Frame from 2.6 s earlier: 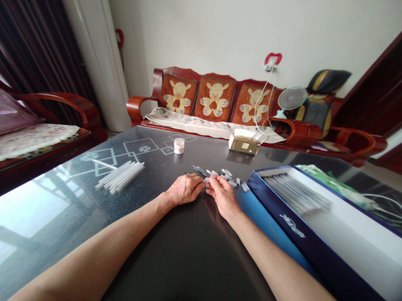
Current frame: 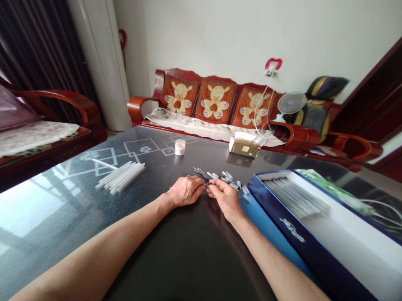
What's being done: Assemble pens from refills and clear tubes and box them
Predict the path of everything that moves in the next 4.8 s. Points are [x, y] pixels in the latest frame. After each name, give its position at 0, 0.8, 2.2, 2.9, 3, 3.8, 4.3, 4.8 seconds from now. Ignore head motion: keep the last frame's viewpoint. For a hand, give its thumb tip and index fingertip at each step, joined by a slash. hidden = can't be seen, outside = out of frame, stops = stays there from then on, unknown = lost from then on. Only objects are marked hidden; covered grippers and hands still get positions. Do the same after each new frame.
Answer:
translucent pen tube: [203, 186] [188, 185] [189, 182] [196, 173] [194, 172] [192, 171] [197, 182] [198, 182]
small clear pen cap: hidden hidden hidden hidden hidden hidden [232, 185] [230, 176]
left hand: [203, 186]/[203, 189] [203, 188]/[200, 191] [205, 187]/[206, 186] [199, 171]/[195, 179] [197, 169]/[194, 180] [198, 166]/[198, 170] [204, 183]/[210, 178] [207, 186]/[210, 180]
right hand: [209, 184]/[209, 182] [207, 188]/[205, 184] [208, 185]/[207, 187] [213, 180]/[210, 183] [211, 182]/[208, 185] [226, 176]/[219, 176] [233, 186]/[231, 186] [230, 178]/[228, 175]

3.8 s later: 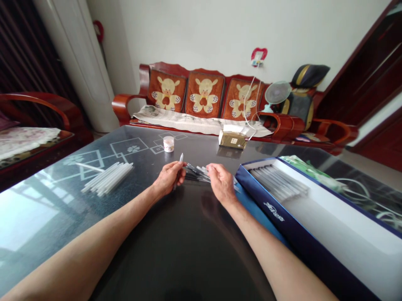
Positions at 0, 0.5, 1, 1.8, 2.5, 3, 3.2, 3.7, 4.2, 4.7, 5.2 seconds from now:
translucent pen tube: [180, 166] [186, 177] [187, 177] [195, 175] [192, 178] [191, 178] [193, 177] [193, 173] [270, 179] hidden hidden
small clear pen cap: hidden [220, 177] [217, 168] [202, 173] [198, 177] [196, 179] [197, 178] [203, 176] hidden hidden hidden
left hand: [185, 161]/[186, 165] [192, 177]/[198, 172] [195, 179]/[199, 174] [196, 180]/[200, 175] [192, 182]/[191, 187] [190, 182]/[190, 186] [191, 181]/[191, 184] [189, 174]/[192, 159] [184, 172]/[190, 159] [182, 171]/[188, 163] [179, 169]/[185, 164]
right hand: [212, 169]/[206, 169] [222, 177]/[220, 177] [217, 170]/[216, 167] [202, 172]/[204, 170] [197, 177]/[198, 176] [196, 177]/[198, 178] [194, 178]/[197, 178] [202, 175]/[199, 174] [284, 184]/[284, 187] [257, 176]/[254, 178] [210, 164]/[207, 162]

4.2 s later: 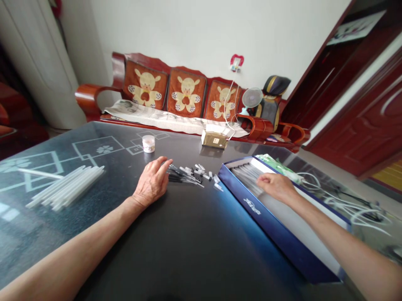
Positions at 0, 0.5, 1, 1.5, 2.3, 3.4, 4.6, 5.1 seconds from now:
translucent pen tube: hidden hidden hidden hidden [115, 197] [159, 167] [156, 164] [164, 170]
translucent pen tube: hidden hidden hidden hidden [99, 196] [102, 188] stops
thin black ink refill: hidden hidden hidden hidden hidden hidden [188, 166] [196, 162]
left hand: [166, 174]/[172, 160] [164, 173]/[170, 164] [160, 171]/[167, 165] [157, 169]/[162, 164] [121, 178]/[118, 179] [157, 168]/[158, 163] [156, 166]/[161, 160] [168, 171]/[171, 168]
right hand: [259, 180]/[259, 182] [238, 175]/[235, 177] [193, 164]/[190, 162] [191, 168]/[188, 172] [193, 166]/[190, 167] [196, 163]/[190, 161] [182, 157]/[182, 156] [188, 159]/[186, 160]

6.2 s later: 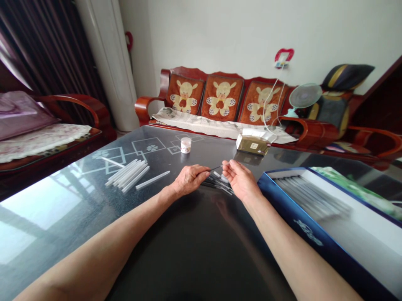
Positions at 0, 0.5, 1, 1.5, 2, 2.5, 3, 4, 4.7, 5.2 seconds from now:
translucent pen tube: [205, 172] [201, 170] [205, 174] [205, 176] [210, 178] [210, 181] [210, 181] [211, 183] [205, 167] [203, 167]
small black pen end plug: hidden hidden hidden [238, 186] [216, 178] [215, 181] [214, 181] [214, 184] hidden hidden
left hand: [208, 173]/[211, 172] [204, 173]/[211, 166] [205, 177]/[212, 174] [206, 179]/[213, 174] [211, 181]/[216, 177] [211, 184]/[215, 182] [212, 184]/[211, 187] [213, 185]/[210, 189] [209, 169]/[203, 179] [204, 174]/[210, 167]
right hand: [229, 158]/[232, 162] [224, 170]/[219, 168] [241, 182]/[237, 181] [239, 187]/[237, 187] [219, 180]/[216, 176] [216, 182]/[214, 181] [215, 184]/[213, 181] [217, 182]/[216, 186] [219, 173]/[218, 181] [213, 188]/[213, 195]

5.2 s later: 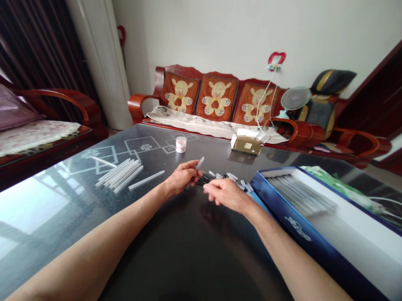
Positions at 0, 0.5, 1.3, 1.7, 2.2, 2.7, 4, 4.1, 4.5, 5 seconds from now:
translucent pen tube: [198, 166] [202, 174] [205, 177] [204, 180] [207, 179] [259, 160] hidden hidden hidden hidden
translucent pen tube: [146, 180] [146, 180] [146, 180] [146, 180] [146, 180] [146, 180] [155, 174] [156, 173] [182, 169] [176, 165]
small clear pen cap: hidden [246, 194] [213, 174] [211, 179] [214, 180] [282, 169] hidden hidden hidden hidden
left hand: [199, 174]/[205, 166] [204, 176]/[208, 177] [209, 179]/[212, 180] [207, 182]/[202, 190] [207, 183]/[204, 183] [197, 172]/[203, 157] unknown
right hand: [208, 187]/[208, 194] [251, 195]/[247, 194] [216, 171]/[217, 171] [213, 174]/[214, 175] [210, 181]/[209, 179] [278, 170]/[275, 171] [217, 189]/[216, 191] [217, 189]/[216, 192] [215, 185]/[213, 189] [208, 192]/[205, 194]

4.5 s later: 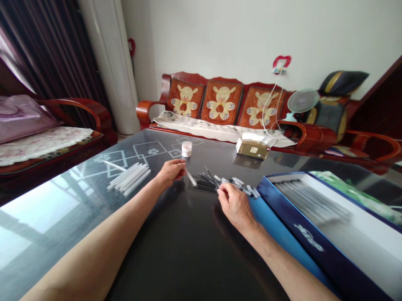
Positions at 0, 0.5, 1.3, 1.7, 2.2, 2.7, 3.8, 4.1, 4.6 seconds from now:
translucent pen tube: [188, 174] [182, 169] [185, 167] [204, 180] [199, 183] [212, 186] stops
small black pen end plug: hidden hidden hidden hidden hidden hidden [244, 190] [247, 187] [226, 183]
left hand: [188, 164]/[187, 162] [177, 164]/[176, 161] [180, 157]/[178, 152] [200, 168]/[198, 161] [210, 192]/[216, 188] [213, 189]/[222, 181] [208, 185]/[215, 180] [208, 186]/[216, 180] [213, 187]/[216, 187]
right hand: [221, 190]/[219, 193] [214, 196]/[210, 199] [215, 195]/[213, 198] [215, 193]/[213, 187] [217, 192]/[215, 189] [220, 198]/[219, 175] [242, 190]/[240, 190] [243, 186]/[241, 187] [228, 185]/[225, 182]

